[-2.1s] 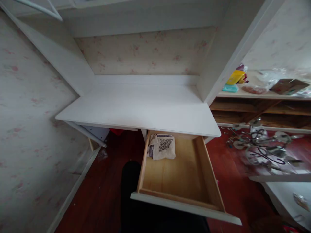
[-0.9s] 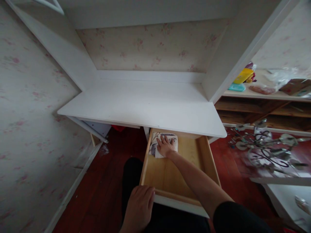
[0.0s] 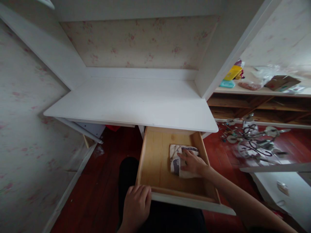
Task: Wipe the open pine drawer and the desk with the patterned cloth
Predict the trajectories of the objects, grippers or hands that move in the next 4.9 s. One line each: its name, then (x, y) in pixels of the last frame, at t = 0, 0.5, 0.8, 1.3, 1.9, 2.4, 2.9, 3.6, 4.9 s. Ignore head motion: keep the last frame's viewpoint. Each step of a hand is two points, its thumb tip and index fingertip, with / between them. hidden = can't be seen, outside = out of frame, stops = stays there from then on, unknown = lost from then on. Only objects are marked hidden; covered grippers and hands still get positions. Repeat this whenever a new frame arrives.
patterned cream cloth: (184, 160) (180, 170) (158, 167) (160, 144) (182, 147) (184, 171) (159, 165) (181, 144) (159, 149)
right hand: (183, 168)/(178, 153) (174, 178)/(170, 160) (149, 175)/(148, 160) (151, 146)/(151, 137) (177, 148)/(177, 139) (183, 183)/(178, 162) (152, 174)/(149, 159) (176, 148)/(173, 139) (151, 155)/(150, 144)

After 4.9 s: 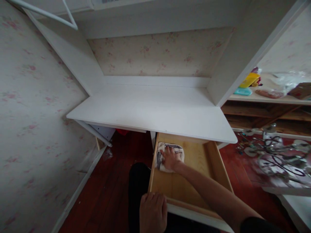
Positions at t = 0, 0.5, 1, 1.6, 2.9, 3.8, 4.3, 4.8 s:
patterned cream cloth: (170, 157) (190, 153) (200, 183) (174, 177) (198, 170) (169, 162) (171, 150) (166, 157)
right hand: (163, 163)/(161, 151) (186, 155)/(182, 148) (207, 202)/(192, 175) (172, 195)/(165, 171) (198, 182)/(193, 165) (164, 169)/(161, 156) (172, 164)/(169, 149) (167, 160)/(163, 162)

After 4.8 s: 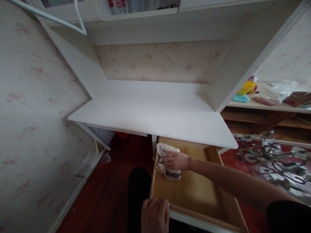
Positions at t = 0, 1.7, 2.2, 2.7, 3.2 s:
patterned cream cloth: (168, 161) (197, 198) (163, 178) (165, 154) (166, 153)
left hand: (164, 204)/(168, 204) (164, 204)/(167, 213) (164, 203)/(166, 210) (164, 203)/(166, 210) (165, 201)/(167, 207)
right hand: (169, 164)/(165, 166) (197, 203)/(198, 205) (159, 172)/(158, 173) (161, 149)/(163, 149) (170, 159)/(163, 157)

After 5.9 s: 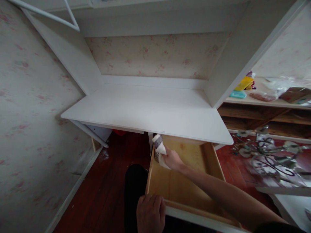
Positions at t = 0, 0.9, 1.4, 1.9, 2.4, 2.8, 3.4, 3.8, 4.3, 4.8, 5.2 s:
patterned cream cloth: (161, 152) (185, 171) (200, 182) (187, 185) (159, 165) (162, 150) (167, 148) (191, 152) (201, 171) (201, 194) (164, 184)

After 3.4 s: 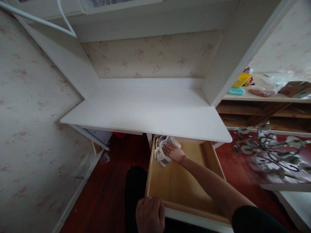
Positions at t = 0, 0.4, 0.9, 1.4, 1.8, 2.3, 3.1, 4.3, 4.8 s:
patterned cream cloth: (166, 149) (190, 152) (201, 171) (200, 194) (163, 185) (158, 161) (163, 149) (204, 193) (174, 189)
right hand: (166, 153)/(162, 152) (194, 153)/(187, 151) (207, 177)/(201, 178) (210, 206)/(203, 203) (164, 187)/(161, 187) (154, 155)/(153, 155) (165, 154)/(159, 150) (211, 203)/(209, 204) (175, 193)/(172, 192)

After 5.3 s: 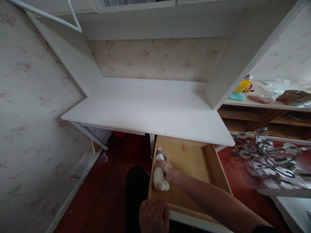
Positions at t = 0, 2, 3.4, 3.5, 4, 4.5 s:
patterned cream cloth: hidden (204, 196) (154, 162) (155, 153) (155, 153) (165, 198)
left hand: (163, 203)/(165, 208) (164, 203)/(165, 209) (153, 209)/(150, 203) (153, 209)/(150, 203) (152, 210)/(145, 199) (151, 209)/(144, 207)

